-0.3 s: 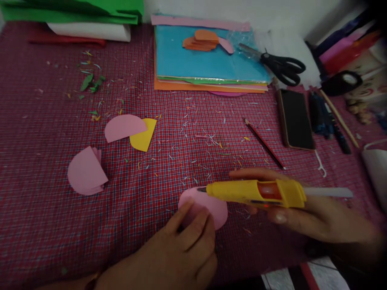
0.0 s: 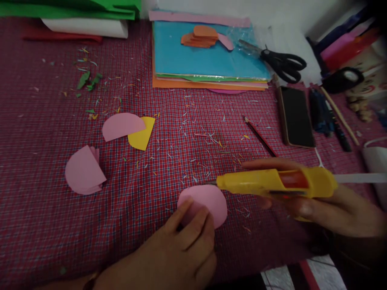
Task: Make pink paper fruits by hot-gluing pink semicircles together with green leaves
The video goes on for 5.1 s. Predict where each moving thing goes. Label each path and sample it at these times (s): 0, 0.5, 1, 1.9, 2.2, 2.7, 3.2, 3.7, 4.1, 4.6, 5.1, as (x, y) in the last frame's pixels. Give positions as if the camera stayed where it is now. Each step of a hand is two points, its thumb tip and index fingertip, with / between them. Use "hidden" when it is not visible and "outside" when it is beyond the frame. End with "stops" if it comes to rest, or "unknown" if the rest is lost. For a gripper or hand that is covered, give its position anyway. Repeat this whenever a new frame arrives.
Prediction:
yellow hot glue gun: (279, 182) (264, 190) (259, 190) (261, 191) (270, 190) (269, 193) (271, 194) (268, 196) (266, 200) (274, 196) (259, 133)
left hand: (212, 264)/(209, 249) (210, 266)/(207, 249) (208, 267)/(207, 249) (211, 265)/(208, 246) (210, 268)/(206, 249) (210, 268)/(206, 249) (210, 268)/(206, 250) (209, 268)/(207, 249) (209, 267)/(207, 248) (210, 268)/(207, 250) (197, 228)/(205, 235)
right hand: (284, 207)/(255, 172) (266, 214)/(241, 178) (262, 214)/(238, 177) (264, 218)/(239, 182) (274, 217)/(248, 177) (273, 219)/(248, 179) (274, 220)/(250, 178) (271, 223)/(245, 182) (268, 227)/(243, 186) (283, 224)/(256, 183) (267, 150)/(263, 114)

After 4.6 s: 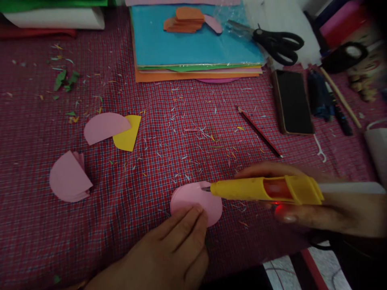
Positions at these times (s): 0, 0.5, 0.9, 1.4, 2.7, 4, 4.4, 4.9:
yellow hot glue gun: (270, 189) (252, 123) (259, 117) (263, 121) stops
pink paper oval: (197, 205) (197, 205) (197, 205) (197, 205) (197, 205) (196, 205) (196, 213) (193, 217)
green paper leaf: hidden (191, 222) (179, 189) (195, 169) (190, 179) (189, 180) (188, 182) (188, 184)
left hand: (206, 266)/(203, 247) (188, 229)/(197, 235) (178, 207)/(182, 203) (198, 258)/(208, 244) (204, 259)/(206, 238) (205, 238)/(208, 207) (192, 231)/(204, 205) (171, 194)/(178, 197)
right hand: (278, 219)/(249, 178) (262, 141)/(256, 102) (259, 144)/(247, 129) (192, 170)/(199, 173) (191, 176)/(195, 182) (191, 175)/(194, 181) (190, 176)/(192, 181) (188, 179)/(191, 181)

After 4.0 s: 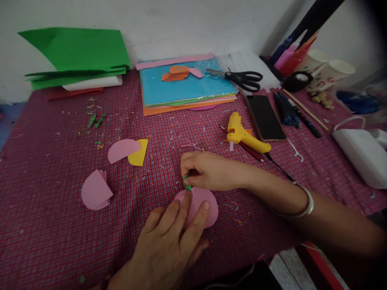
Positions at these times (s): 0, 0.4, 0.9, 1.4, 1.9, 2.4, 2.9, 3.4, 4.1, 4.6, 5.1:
small green paper stem: hidden hidden hidden hidden hidden (92, 119) (121, 131) (190, 170) (192, 178) (194, 183) (191, 181)
left hand: (203, 233)/(204, 206) (191, 225)/(199, 202) (173, 195)/(179, 197) (171, 191)/(175, 197) (140, 173)/(143, 180) (94, 128)/(97, 128) (118, 127)/(121, 137) (191, 171)/(189, 177) (208, 202)/(190, 194) (172, 172)/(174, 171) (196, 186)/(189, 189)
right hand: (188, 180)/(191, 185) (188, 182)/(189, 185) (187, 184)/(189, 186) (190, 182)/(192, 184) (179, 178)/(182, 177) (183, 170)/(186, 176) (184, 158)/(182, 156) (191, 178)/(194, 176) (194, 200)/(200, 201) (199, 187)/(200, 190) (196, 186)/(201, 189)

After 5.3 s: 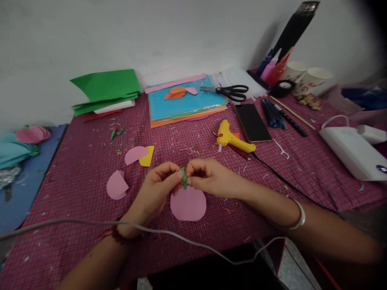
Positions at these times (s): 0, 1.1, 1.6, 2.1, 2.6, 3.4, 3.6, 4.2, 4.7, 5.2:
small green paper stem: (184, 172) (191, 180) (193, 183) (193, 185) stops
left hand: (185, 172)/(182, 179) (186, 176)/(185, 183) (195, 225)/(198, 210) (195, 226)/(198, 211) (195, 226)/(199, 214) (194, 225)/(199, 212) (195, 225)/(198, 213) (195, 224)/(198, 213) (194, 226)/(198, 216) (192, 219)/(197, 216)
right hand: (187, 183)/(190, 183) (192, 184)/(192, 185) (196, 184)/(194, 187) (196, 184)/(194, 188) (195, 184)/(195, 187) (196, 185)/(194, 186) (196, 184)/(194, 186) (196, 184)/(195, 187) (193, 169)/(191, 172) (255, 134)/(254, 138)

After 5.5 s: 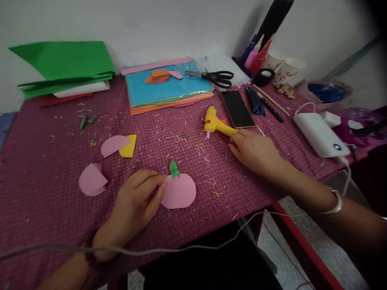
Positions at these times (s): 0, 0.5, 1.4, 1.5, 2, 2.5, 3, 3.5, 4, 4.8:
red pencil: (223, 138) (237, 157) (206, 156) (206, 157) (206, 158) (205, 160) (194, 156) (178, 172) (178, 171) (203, 146)
left hand: (163, 186)/(168, 179) (164, 185)/(169, 182) (180, 205)/(185, 193) (179, 205)/(185, 195) (178, 206)/(185, 200) (181, 208)/(186, 200) (186, 213)/(186, 195) (185, 210)/(186, 194) stops
right hand: (229, 146)/(230, 147) (245, 156)/(246, 155) (192, 166)/(194, 169) (191, 166)/(194, 169) (190, 168)/(194, 171) (188, 169)/(191, 173) (188, 163)/(185, 164) (180, 173)/(183, 174) (182, 172)/(185, 175) (192, 145)/(187, 164)

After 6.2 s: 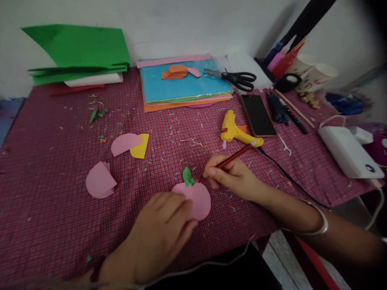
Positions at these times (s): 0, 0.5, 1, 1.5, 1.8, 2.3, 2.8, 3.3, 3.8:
pink paper oval: (192, 201) (189, 200) (179, 199) (172, 190) (184, 184) (189, 192) (183, 255) (179, 204) (173, 198)
green paper leaf: (187, 176) (186, 182) (165, 174) (157, 165) (169, 157) (169, 173) (173, 206) (174, 176) (164, 172)
small green paper stem: (192, 181) (191, 182) (175, 178) (166, 169) (180, 160) (180, 172) (181, 221) (181, 184) (170, 178)
red pencil: (226, 163) (211, 157) (202, 144) stops
pink paper semicircle: (126, 143) (126, 143) (126, 143) (126, 143) (126, 143) (126, 143) (126, 143) (121, 144) (109, 130)
left hand: (191, 214)/(193, 205) (185, 204)/(184, 188) (166, 184)/(161, 184) (152, 171)/(150, 173) (154, 179)/(151, 185) (164, 199)/(176, 189) (169, 240)/(176, 230) (172, 194)/(161, 194) (166, 177)/(169, 176)
right hand: (208, 168)/(210, 176) (218, 151)/(209, 149) (203, 186)/(191, 179) (184, 178)/(185, 178) (193, 168)/(194, 169) (191, 173)/(193, 174) (156, 138)/(156, 139) (127, 138)/(123, 133) (119, 129)/(121, 130)

